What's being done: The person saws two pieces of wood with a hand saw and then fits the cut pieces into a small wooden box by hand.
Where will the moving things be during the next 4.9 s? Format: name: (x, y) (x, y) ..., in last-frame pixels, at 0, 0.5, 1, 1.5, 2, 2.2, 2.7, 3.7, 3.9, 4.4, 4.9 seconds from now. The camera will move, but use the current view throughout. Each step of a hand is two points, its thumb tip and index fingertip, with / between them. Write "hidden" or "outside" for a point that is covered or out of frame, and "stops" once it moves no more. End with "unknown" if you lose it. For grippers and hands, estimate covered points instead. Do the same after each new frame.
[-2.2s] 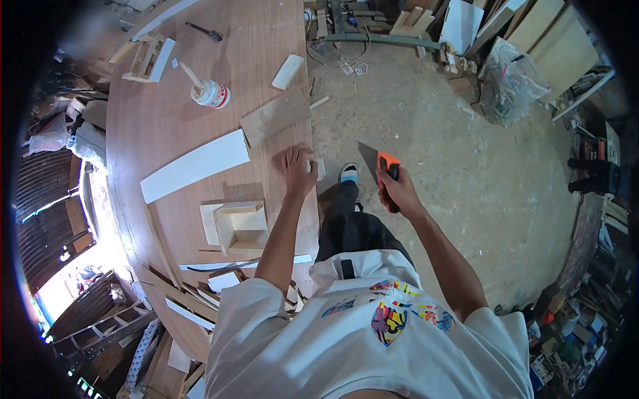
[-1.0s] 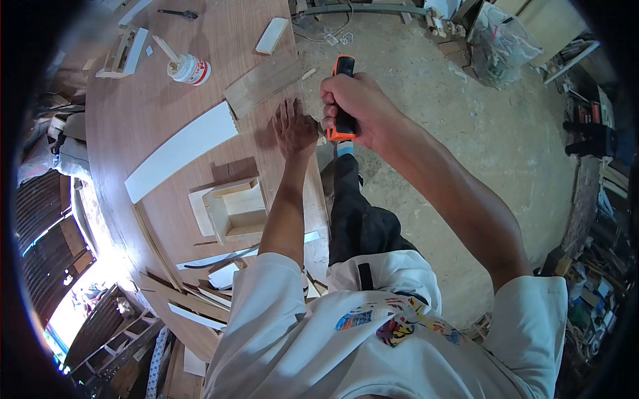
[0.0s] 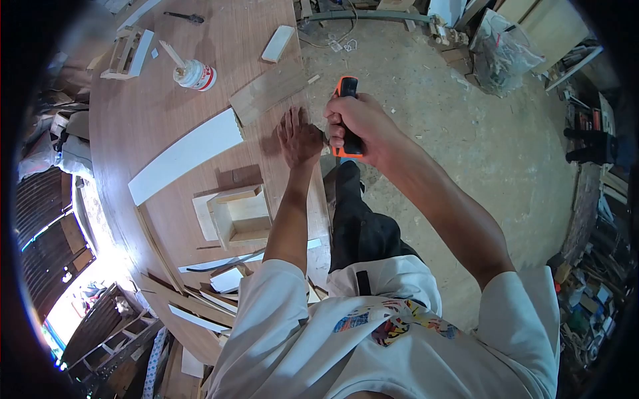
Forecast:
hand saw with orange and black handle: (345, 128) (341, 130) (335, 133) (328, 133) (342, 138) (342, 128) (338, 128) (338, 134) (337, 131) (333, 136) (323, 133)
right hand: (325, 112)/(332, 108) (321, 115)/(328, 110) (317, 121)/(323, 116) (309, 123)/(316, 117) (334, 127)/(341, 127) (331, 115)/(336, 112) (319, 114)/(325, 112) (321, 119)/(327, 115) (321, 119)/(327, 113) (317, 124)/(324, 117) (306, 123)/(313, 118)

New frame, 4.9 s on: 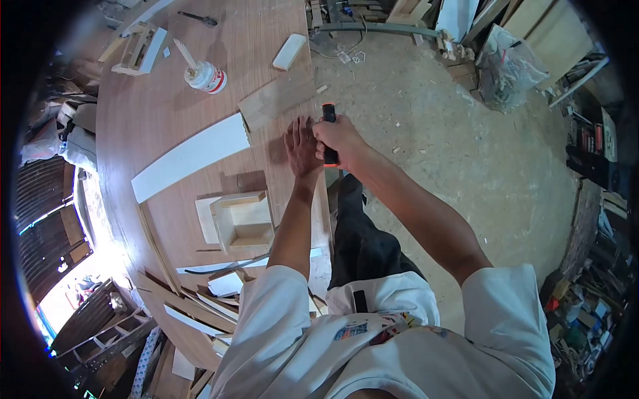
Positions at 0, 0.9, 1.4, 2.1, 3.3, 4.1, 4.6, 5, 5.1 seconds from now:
hand saw with orange and black handle: (330, 143) (341, 146) (340, 149) (356, 142) (392, 180) (382, 144) (339, 163) (334, 174) (357, 159)
small white-faced wood block: hidden hidden hidden hidden (315, 144) (324, 167) (323, 167) (323, 177) (329, 171)
left hand: (327, 141)/(311, 120) (324, 139)/(311, 119) (324, 139)/(310, 119) (321, 140)/(311, 120) (328, 151)/(310, 133) (310, 140)/(305, 141) (302, 141)/(300, 139) (305, 139)/(301, 139) (316, 141)/(311, 141)
right hand: (315, 132)/(321, 127) (322, 133)/(328, 129) (319, 136)/(326, 130) (353, 137)/(360, 136) (390, 201)/(395, 201) (382, 171)/(387, 168) (336, 228)/(339, 211) (333, 224)/(337, 206) (360, 192)/(364, 184)

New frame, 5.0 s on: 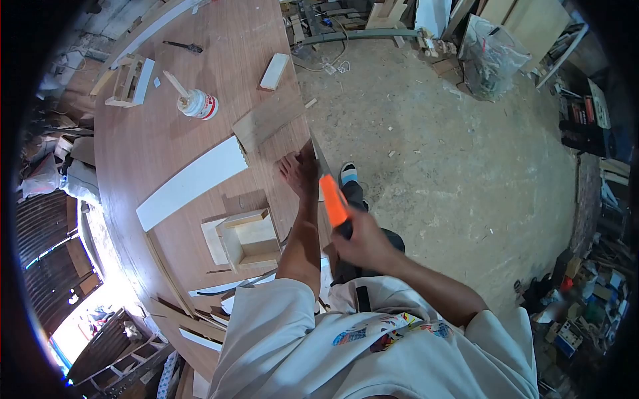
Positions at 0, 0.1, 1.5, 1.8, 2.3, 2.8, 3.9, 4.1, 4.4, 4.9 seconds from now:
hand saw with orange and black handle: (329, 185) (348, 168) (353, 142) (351, 144) (352, 147) (351, 147) (350, 151) (350, 149) (348, 152) (347, 155)
left hand: (300, 155)/(295, 154) (310, 155)/(306, 156) stops
right hand: (333, 232)/(335, 214) (355, 198)/(358, 191) (355, 131)/(360, 130) (353, 132)/(357, 129) (353, 135)/(362, 133) (358, 137)/(366, 137) (357, 142)/(363, 141) (353, 139)/(360, 137) (348, 140)/(355, 140) (348, 139)/(352, 138)

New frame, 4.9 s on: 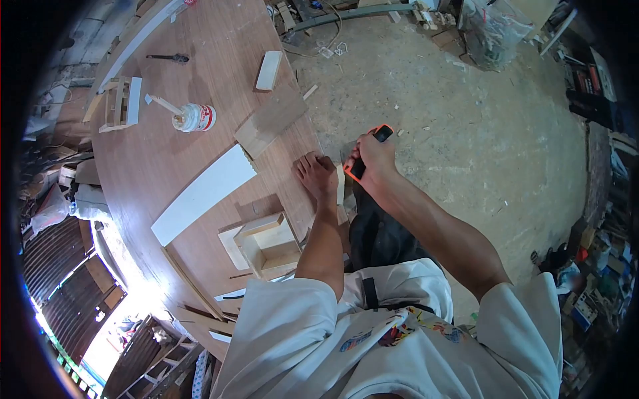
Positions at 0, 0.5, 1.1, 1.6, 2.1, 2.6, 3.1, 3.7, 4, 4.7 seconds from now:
right hand: (357, 142)/(362, 140) (365, 144)/(371, 141) (368, 146)/(372, 145) (373, 148)/(378, 149) (371, 149)/(375, 151) (368, 145)/(370, 151) (367, 147)/(368, 150) (365, 145)/(366, 144) (368, 139)/(369, 141) (372, 149)/(374, 148)

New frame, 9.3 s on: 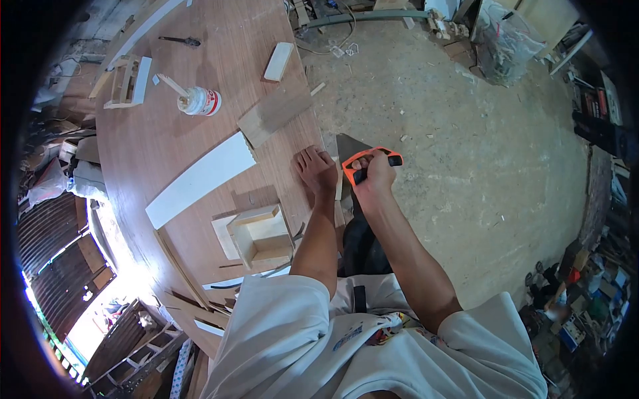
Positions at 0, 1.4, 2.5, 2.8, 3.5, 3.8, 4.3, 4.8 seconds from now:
hand saw with orange and black handle: (358, 159) (396, 147) (447, 163) (438, 159) (434, 153) (434, 148) (437, 142) (408, 54)
small white-faced wood block: (338, 181) (337, 177) (327, 148) (345, 168) (353, 146) (369, 120) (383, 113) (326, 136)
left hand: (319, 151)/(316, 149) (319, 153)/(314, 149) (325, 153)/(311, 126) (317, 162)/(330, 129) (356, 125)/(320, 105) (386, 127)/(344, 112) (376, 123)/(368, 100) (302, 100)/(331, 107)
right hand: (369, 148)/(373, 152) (398, 164)/(400, 164) (446, 175)/(447, 170) (438, 171)/(438, 165) (431, 160)/(431, 155) (431, 155)/(431, 152) (436, 154)/(439, 154) (459, 162)/(472, 170)

